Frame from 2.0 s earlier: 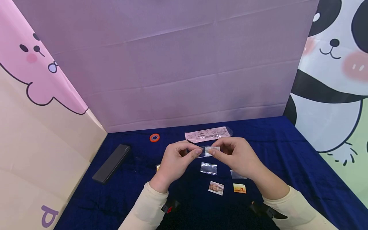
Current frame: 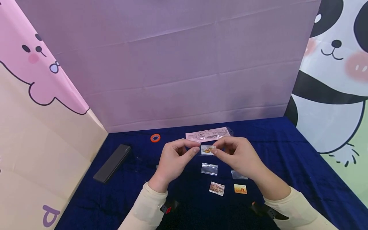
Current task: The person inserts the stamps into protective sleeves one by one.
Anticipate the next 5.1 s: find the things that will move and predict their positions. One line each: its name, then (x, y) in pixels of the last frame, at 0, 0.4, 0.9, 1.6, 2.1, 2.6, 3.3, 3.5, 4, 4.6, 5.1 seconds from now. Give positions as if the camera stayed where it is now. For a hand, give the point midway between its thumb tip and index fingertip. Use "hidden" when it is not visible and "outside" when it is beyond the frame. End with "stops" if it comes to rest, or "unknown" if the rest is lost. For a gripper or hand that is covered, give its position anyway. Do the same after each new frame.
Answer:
white stamp with small picture: (208, 150) (206, 149) (204, 151) (205, 153) (199, 150) (190, 151) (189, 160) (190, 165) stops
small clear sleeve: (203, 150) (203, 149) (203, 151) (205, 153) (199, 150) (190, 151) (189, 160) (190, 165) stops
left hand: (205, 146) (204, 144) (204, 147) (206, 149) (203, 146) (194, 148) (193, 156) stops
right hand: (219, 149) (219, 148) (217, 150) (218, 152) (217, 150) (220, 171) (222, 184) (222, 187) (222, 185) (223, 185) (225, 179)

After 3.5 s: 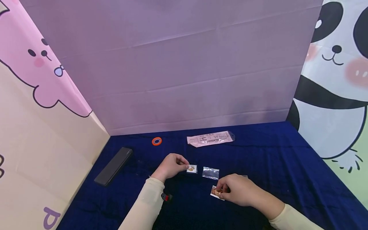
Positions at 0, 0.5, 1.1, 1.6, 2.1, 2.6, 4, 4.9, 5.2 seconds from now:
brown picture stamp: (218, 192) (218, 192) (219, 193) (220, 188) (229, 168) (239, 157) stops
large clear sleeve: (210, 173) (210, 173) (210, 173) (210, 173) (210, 173) (210, 173) (215, 176) (204, 151) (201, 147)
left hand: (195, 164) (194, 166) (193, 165) (194, 163) (202, 162) (214, 166) (218, 173) (207, 151) (202, 146)
right hand: (223, 191) (223, 190) (225, 190) (227, 183) (233, 163) (243, 153) stops

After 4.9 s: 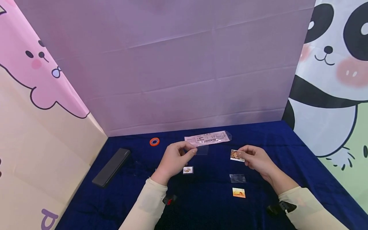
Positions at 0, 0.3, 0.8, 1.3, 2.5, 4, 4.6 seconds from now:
brown picture stamp: (237, 155) (235, 155) (231, 149) (216, 137) (211, 142) stops
large clear sleeve: (200, 150) (197, 146) (194, 142) (194, 141) (195, 142) (195, 146) (196, 147)
left hand: (203, 150) (199, 146) (197, 144) (193, 141) (194, 142) (196, 143) (197, 144)
right hand: (242, 151) (241, 151) (236, 145) (223, 135) (219, 138) stops

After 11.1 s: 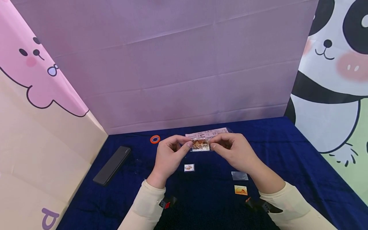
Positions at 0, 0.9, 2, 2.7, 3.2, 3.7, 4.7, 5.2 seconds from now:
brown picture stamp: (201, 145) (201, 147) (203, 148) (211, 155) (213, 163) (214, 167) stops
large clear sleeve: (200, 145) (201, 147) (204, 148) (212, 155) (213, 163) (214, 167) stops
yellow stamp: (241, 190) (241, 190) (241, 190) (241, 190) (240, 191) (241, 190) (244, 187) (254, 166)
left hand: (198, 141) (198, 143) (203, 145) (211, 150) (213, 156) (214, 160) (214, 162) (228, 165)
right hand: (216, 144) (217, 146) (235, 155) (243, 181) (244, 187) (245, 188) (250, 183) (261, 163)

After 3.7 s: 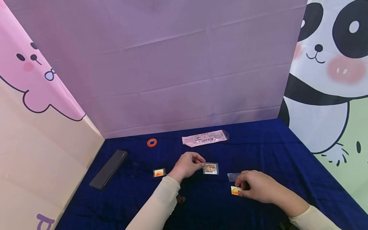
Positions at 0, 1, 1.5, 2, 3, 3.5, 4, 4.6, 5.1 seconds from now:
yellow stamp: (237, 191) (240, 188) (249, 167) (258, 158) (255, 160) (256, 160) (256, 155) (221, 139) (210, 137)
clear plastic sleeve: (235, 177) (235, 177) (235, 177) (235, 177) (237, 177) (236, 168) (214, 153) (192, 141) (190, 142)
left hand: (211, 162) (211, 164) (224, 167) (237, 169) (244, 175) (240, 167) (220, 150) (195, 139) (192, 141)
right hand: (242, 189) (246, 184) (256, 164) (265, 157) (262, 158) (262, 158) (259, 151) (230, 135) (220, 134)

